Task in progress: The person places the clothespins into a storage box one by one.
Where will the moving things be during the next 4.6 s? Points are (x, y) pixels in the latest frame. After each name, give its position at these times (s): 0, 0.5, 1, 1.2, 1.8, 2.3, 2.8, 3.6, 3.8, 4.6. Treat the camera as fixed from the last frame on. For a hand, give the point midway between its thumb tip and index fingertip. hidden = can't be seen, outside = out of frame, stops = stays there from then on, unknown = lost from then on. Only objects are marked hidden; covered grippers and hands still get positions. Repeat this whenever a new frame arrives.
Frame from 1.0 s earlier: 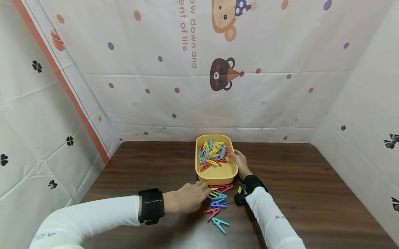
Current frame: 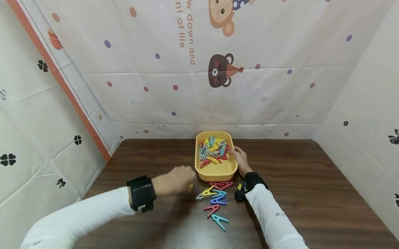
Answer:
yellow clothespin: (191, 185) (214, 123) hidden hidden hidden hidden hidden hidden hidden hidden
left hand: (194, 183) (215, 127) (216, 136) (216, 133) (220, 220) (214, 223) (223, 225) (217, 139) (219, 141) (210, 217)

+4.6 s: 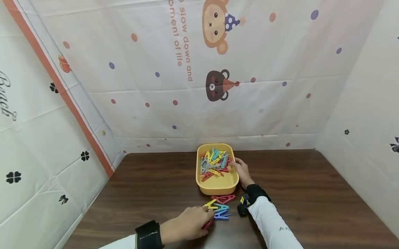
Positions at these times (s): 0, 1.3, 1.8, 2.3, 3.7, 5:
gray clothespin: (202, 211) (202, 211) (202, 211) (206, 210) (209, 149) hidden
left hand: (210, 230) (215, 150) (215, 148) (208, 213) (213, 155) (216, 203)

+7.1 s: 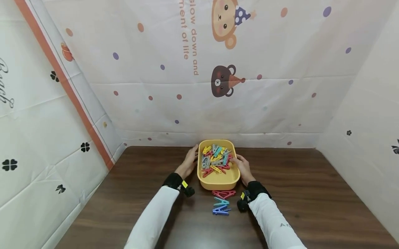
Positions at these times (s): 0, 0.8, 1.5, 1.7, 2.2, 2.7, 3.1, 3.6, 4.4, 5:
blue clothespin: (220, 210) (220, 210) (219, 210) (224, 216) (226, 157) (224, 154) (223, 153) stops
teal clothespin: (222, 202) (222, 202) (222, 202) (222, 202) (222, 202) (222, 202) (222, 202) (222, 203) (219, 211) (222, 177)
right hand: (233, 158) (241, 166) (224, 217) (228, 219) (226, 161) (223, 151) (224, 148) (223, 206) (222, 220) (236, 235)

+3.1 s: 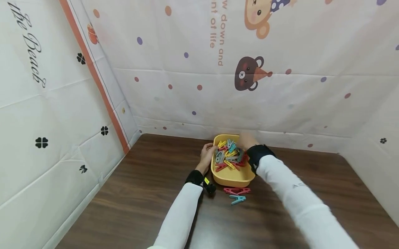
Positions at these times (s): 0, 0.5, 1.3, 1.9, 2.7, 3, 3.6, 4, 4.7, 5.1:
teal clothespin: (239, 199) (238, 200) (234, 207) (238, 174) (242, 136) hidden hidden hidden hidden hidden
red clothespin: (244, 191) (244, 191) (244, 191) (244, 191) (244, 191) (244, 191) (244, 191) (244, 191) (247, 197) (268, 198)
right hand: (242, 145) (243, 204) (239, 218) (252, 233) (242, 140) (239, 146) (240, 145) unknown

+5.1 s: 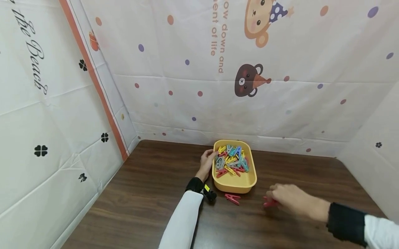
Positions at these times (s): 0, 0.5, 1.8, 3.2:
red clothespin: (269, 203) (237, 138) hidden hidden
red clothespin: (232, 199) (232, 199) (232, 199) (243, 135)
right hand: (276, 208) (242, 145) (242, 213) (244, 140)

